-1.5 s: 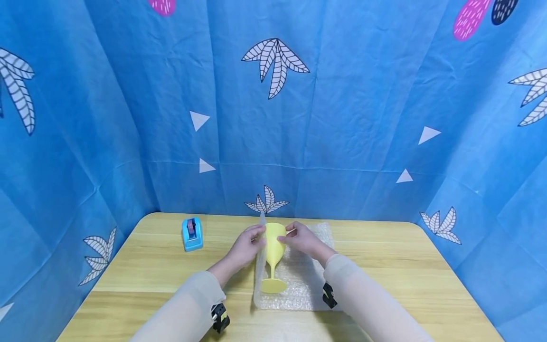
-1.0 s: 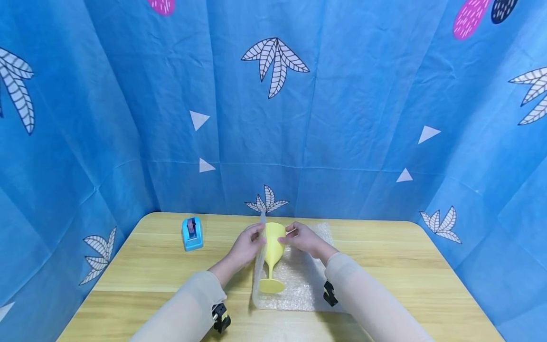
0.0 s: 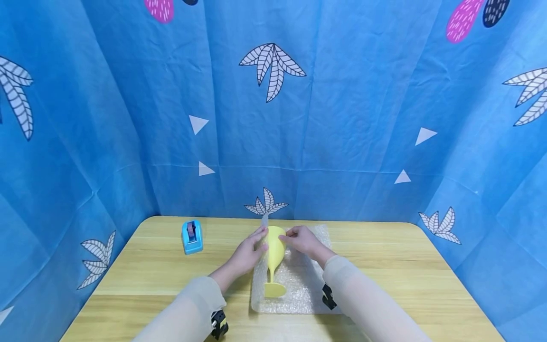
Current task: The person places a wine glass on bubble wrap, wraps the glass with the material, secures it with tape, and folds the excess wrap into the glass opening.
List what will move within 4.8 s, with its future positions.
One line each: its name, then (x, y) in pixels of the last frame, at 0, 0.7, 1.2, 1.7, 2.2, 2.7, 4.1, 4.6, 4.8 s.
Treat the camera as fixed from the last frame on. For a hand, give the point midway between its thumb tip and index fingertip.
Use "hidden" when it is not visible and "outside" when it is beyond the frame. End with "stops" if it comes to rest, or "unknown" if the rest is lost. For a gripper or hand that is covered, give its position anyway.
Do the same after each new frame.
yellow plastic wine glass: (274, 258) (277, 258) (280, 258) (282, 258) stops
left hand: (264, 238) (268, 239) (273, 240) (277, 241) (276, 237) (267, 236) (271, 239) stops
right hand: (279, 238) (280, 239) (280, 242) (284, 242) (284, 244) (285, 244) (291, 245) stops

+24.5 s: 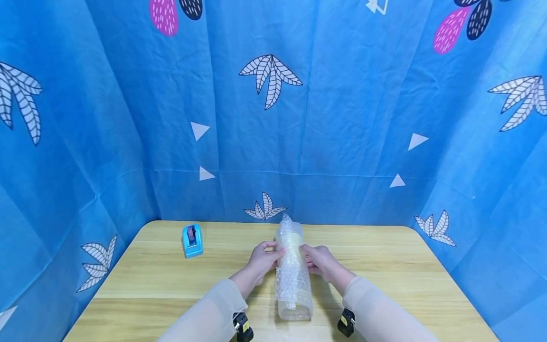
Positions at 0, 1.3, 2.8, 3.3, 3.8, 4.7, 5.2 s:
left hand: (278, 248) (281, 248) (286, 249) (282, 251) (255, 251) (194, 232) (183, 237)

